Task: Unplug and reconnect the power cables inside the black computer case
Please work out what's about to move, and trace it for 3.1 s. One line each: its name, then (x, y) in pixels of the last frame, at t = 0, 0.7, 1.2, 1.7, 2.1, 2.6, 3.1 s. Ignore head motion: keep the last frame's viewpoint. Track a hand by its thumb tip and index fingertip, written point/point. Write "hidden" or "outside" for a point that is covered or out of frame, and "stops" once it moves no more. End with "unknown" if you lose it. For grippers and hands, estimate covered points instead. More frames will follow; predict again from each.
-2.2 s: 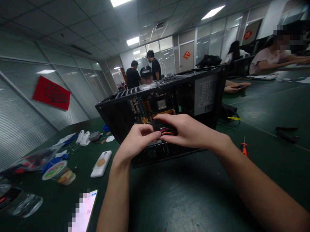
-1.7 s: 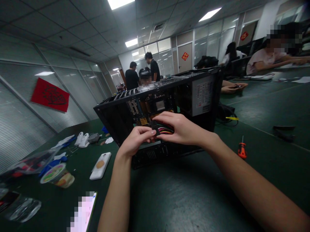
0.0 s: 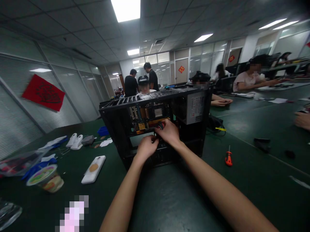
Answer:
multicolored power cable bundle with connector: (158, 129) (157, 133) (157, 134) (157, 135) (156, 134) (160, 136) (160, 136)
left hand: (158, 139)/(159, 140) (157, 139)/(159, 140) (158, 140)/(159, 142) (158, 141)/(160, 142) (160, 139)/(159, 138) (157, 130)/(157, 131) (156, 131)/(157, 129)
right hand: (156, 128)/(161, 124) (156, 131)/(166, 128) (156, 132)/(164, 130) (157, 131)/(162, 129) (157, 131)/(161, 129) (160, 128)/(162, 130) (165, 129)/(163, 130)

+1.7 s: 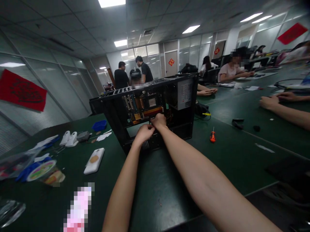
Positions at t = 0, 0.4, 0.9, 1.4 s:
left hand: (154, 128)/(156, 129) (155, 127)/(154, 126) (152, 119)/(152, 121) (151, 120)/(152, 119)
right hand: (152, 120)/(156, 118) (152, 121)/(155, 118) (154, 117)/(157, 119) (159, 118)/(157, 120)

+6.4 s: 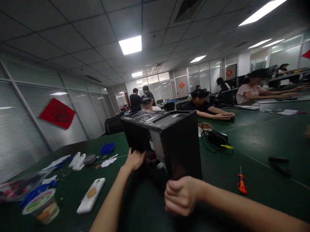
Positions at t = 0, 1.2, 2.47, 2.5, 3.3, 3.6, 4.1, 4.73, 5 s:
multicolored power cable bundle with connector: (152, 158) (152, 158) (159, 154) (159, 154) (161, 149) (162, 154) (163, 159) (168, 164) (168, 161)
left hand: (146, 156)/(145, 155) (163, 176)/(155, 174) (160, 159)/(162, 150) (160, 159)/(162, 151) (159, 166)/(158, 143) (164, 167)/(164, 145) (156, 169)/(164, 151) (164, 174)/(169, 154) (163, 172)/(165, 151)
right hand: (164, 209)/(170, 200) (183, 163)/(188, 164) (157, 154)/(162, 160) (156, 157)/(162, 162) (157, 155)/(162, 163) (159, 155)/(160, 162) (155, 167)/(156, 167) (162, 171)/(163, 172) (163, 168)/(166, 170)

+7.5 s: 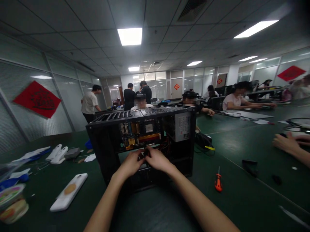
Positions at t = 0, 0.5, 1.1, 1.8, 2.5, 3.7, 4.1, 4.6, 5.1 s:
multicolored power cable bundle with connector: (145, 154) (144, 153) (147, 155) (147, 156) (147, 156) (148, 156) (150, 155) stops
left hand: (145, 158)/(147, 152) (143, 156)/(145, 149) (143, 156)/(146, 146) (144, 157)/(149, 149) (143, 156)/(143, 151) (144, 156)/(145, 153) (146, 152)/(147, 150) (149, 149)/(148, 147) (148, 147)/(145, 149)
right hand: (147, 156)/(144, 151) (145, 151)/(143, 148) (147, 150)/(146, 146) (146, 151)/(146, 147) (147, 150)/(144, 146) (155, 152)/(154, 149) stops

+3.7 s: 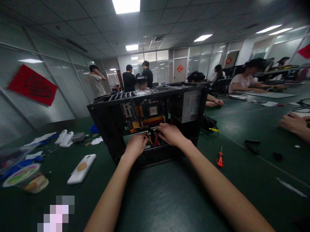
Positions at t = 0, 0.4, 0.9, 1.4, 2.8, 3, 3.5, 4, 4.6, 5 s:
multicolored power cable bundle with connector: (152, 138) (154, 137) (157, 137) (156, 137) (159, 138) (159, 138) (157, 137) stops
left hand: (148, 138)/(148, 135) (150, 134)/(151, 133) (153, 131)/(151, 130) (151, 130)/(149, 132) (156, 132)/(156, 132) (156, 132)/(156, 132) (155, 132)/(153, 135) stops

